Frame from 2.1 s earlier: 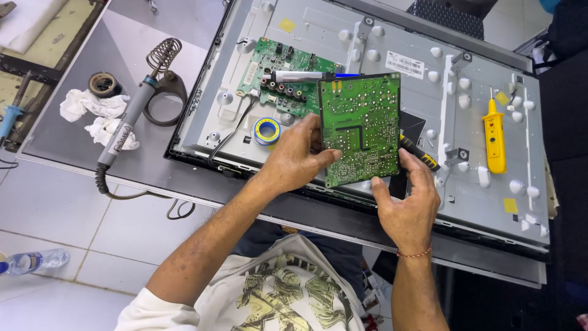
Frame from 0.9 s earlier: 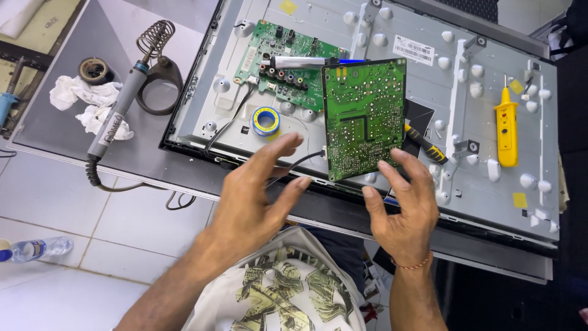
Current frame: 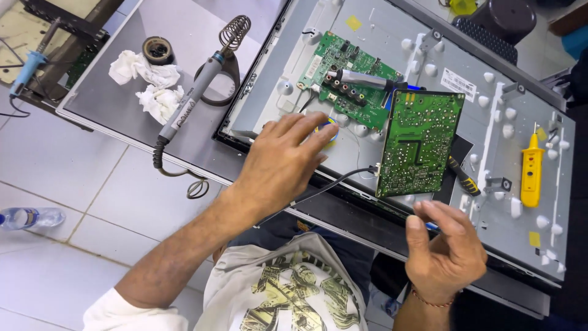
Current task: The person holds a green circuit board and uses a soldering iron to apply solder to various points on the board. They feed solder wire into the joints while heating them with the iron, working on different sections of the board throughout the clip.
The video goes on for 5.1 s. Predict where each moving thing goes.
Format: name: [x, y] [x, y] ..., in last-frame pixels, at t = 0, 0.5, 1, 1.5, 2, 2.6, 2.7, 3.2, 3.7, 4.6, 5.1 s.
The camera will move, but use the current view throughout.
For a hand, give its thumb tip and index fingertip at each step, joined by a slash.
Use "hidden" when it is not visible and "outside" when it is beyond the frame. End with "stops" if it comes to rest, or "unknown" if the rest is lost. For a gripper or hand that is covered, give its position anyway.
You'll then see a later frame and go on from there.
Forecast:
blue and yellow spool of solder wire: [328, 131] [314, 149] [293, 178] [344, 215] [352, 235] [310, 237] [306, 238] [309, 224] [335, 247] [199, 244] [117, 243]
left hand: [319, 157]/[336, 127] [313, 139]/[336, 125] [297, 197]/[299, 152] [348, 230]/[359, 199] [358, 251]/[370, 220] [338, 255]/[325, 214] [336, 256]/[317, 224] [320, 237]/[317, 218] [325, 232]/[337, 218] [306, 277]/[319, 272] [114, 208]/[129, 205]
right hand: [413, 214]/[426, 209] [440, 229]/[453, 225] [412, 241]/[428, 227] [412, 274]/[401, 257] [468, 298]/[461, 287] [440, 306]/[428, 293] [437, 315]/[428, 300] [423, 320]/[412, 310] [373, 283]/[364, 279] [338, 264]/[336, 255] [239, 161]/[249, 132]

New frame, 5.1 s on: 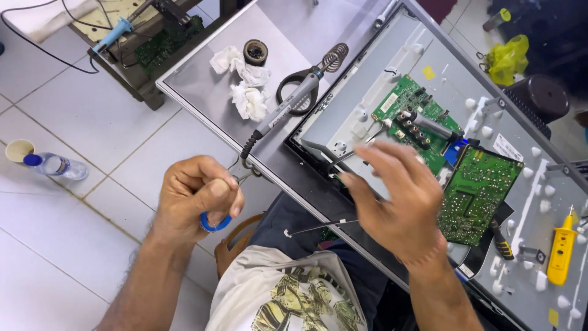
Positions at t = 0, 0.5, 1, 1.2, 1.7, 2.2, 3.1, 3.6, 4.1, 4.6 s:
blue and yellow spool of solder wire: [215, 219] [194, 201] [234, 199] [283, 222] hidden hidden hidden hidden hidden hidden
grey soldering iron: [287, 106] [293, 105] [351, 188] [500, 290] [523, 322] [530, 322] [526, 317] [519, 313] [516, 309] [515, 309]
left hand: [224, 187]/[233, 188] [189, 153]/[198, 152] [240, 154]/[246, 153] [303, 189]/[305, 186] [468, 233]/[452, 236] [459, 223]/[448, 221] [463, 206]/[435, 201] [461, 203]/[450, 189] stops
right hand: [344, 175]/[356, 151] [298, 103]/[295, 95] [347, 177]/[347, 174] [505, 310]/[513, 269] [539, 305]/[524, 317] [528, 302]/[530, 300] [524, 297]/[524, 295] [515, 291]/[514, 290] [510, 286]/[511, 286] [508, 286]/[508, 286]

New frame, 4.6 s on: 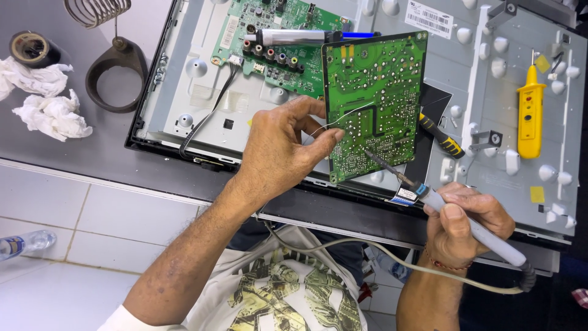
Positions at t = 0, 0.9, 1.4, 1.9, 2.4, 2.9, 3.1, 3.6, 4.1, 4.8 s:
grey soldering iron: [469, 223] [470, 225] [469, 224] [470, 224] [470, 224] [470, 225] [470, 225] [470, 225] [472, 228] [481, 236]
left hand: [341, 133]/[330, 122] [340, 133]/[329, 119] [340, 134]/[329, 120] [340, 134]/[329, 121] [339, 134]/[328, 120] [340, 134]/[329, 121] [340, 134]/[328, 121] [334, 129]/[329, 125] [338, 132]/[333, 135] [345, 129]/[331, 146]

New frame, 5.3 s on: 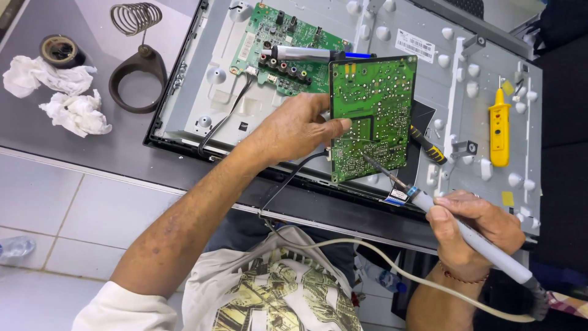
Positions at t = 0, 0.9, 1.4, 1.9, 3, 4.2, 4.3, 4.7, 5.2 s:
grey soldering iron: [464, 231] [481, 216] [496, 241] [476, 227] [467, 225] stops
left hand: [348, 123]/[340, 131] [346, 114]/[332, 133] [345, 114]/[335, 132] [345, 109]/[332, 135] [345, 111]/[326, 135] [344, 111]/[327, 134] stops
right hand: [434, 204]/[442, 202] [443, 177]/[448, 190] [474, 205]/[481, 221] [452, 196]/[455, 213] [442, 188]/[445, 205] stops

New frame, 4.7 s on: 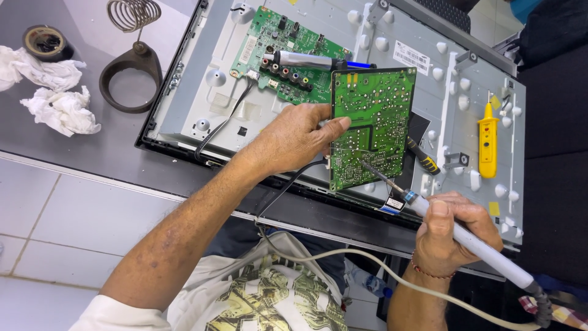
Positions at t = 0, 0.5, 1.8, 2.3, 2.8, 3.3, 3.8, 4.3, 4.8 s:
blue and yellow spool of solder wire: hidden hidden hidden hidden hidden [302, 164] [285, 168] [287, 186] [277, 187]
grey soldering iron: [464, 237] [463, 237] [461, 239] [474, 245] [485, 235] [484, 253] [504, 277] [458, 244] [387, 219]
left hand: [348, 121]/[329, 144] [349, 120]/[333, 143] [347, 121]/[330, 144] [349, 122]/[331, 144] [360, 123]/[340, 140] [361, 133]/[349, 132] [350, 137]/[340, 132] [325, 157]/[319, 140] [316, 144]/[320, 134]
right hand: [440, 202]/[443, 217] [440, 201]/[443, 218] [440, 204]/[441, 222] [456, 213]/[457, 231] [494, 226]/[473, 206] [476, 234]/[469, 221] [500, 285]/[504, 246] [419, 219]/[443, 219] [341, 185]/[378, 196]

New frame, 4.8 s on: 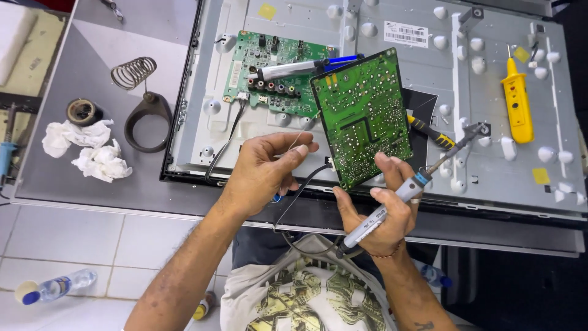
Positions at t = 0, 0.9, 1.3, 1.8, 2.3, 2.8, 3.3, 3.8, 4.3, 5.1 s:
green circuit board with black-edged solder side: [363, 119] [377, 119] [381, 114] [387, 105] [384, 113] [383, 115] [377, 118] [374, 118] [381, 117] [385, 110]
blue and yellow spool of solder wire: [277, 197] [339, 197] [348, 201] [372, 201] [370, 197] [370, 202] [367, 213] [366, 213] [354, 212] hidden
grey soldering iron: [386, 211] [422, 222] [435, 218] [456, 209] [463, 214] [469, 216] [457, 217] [455, 218] [462, 216] [474, 207]
left hand: [304, 150]/[310, 139] [373, 154]/[377, 142] [387, 153]/[390, 152] [397, 150]/[399, 148] [401, 152]/[404, 151] [404, 153]/[404, 155] [401, 166]/[401, 169] [397, 163]/[397, 169] [382, 156]/[385, 157] [376, 126]/[368, 118]
right hand: [335, 184]/[372, 190] [380, 176]/[406, 196] [396, 169]/[423, 191] [425, 155]/[448, 179] [424, 160]/[446, 184] [430, 165]/[449, 187] [414, 171]/[437, 192] [412, 174]/[434, 193] [420, 166]/[440, 188] [437, 156]/[459, 177]

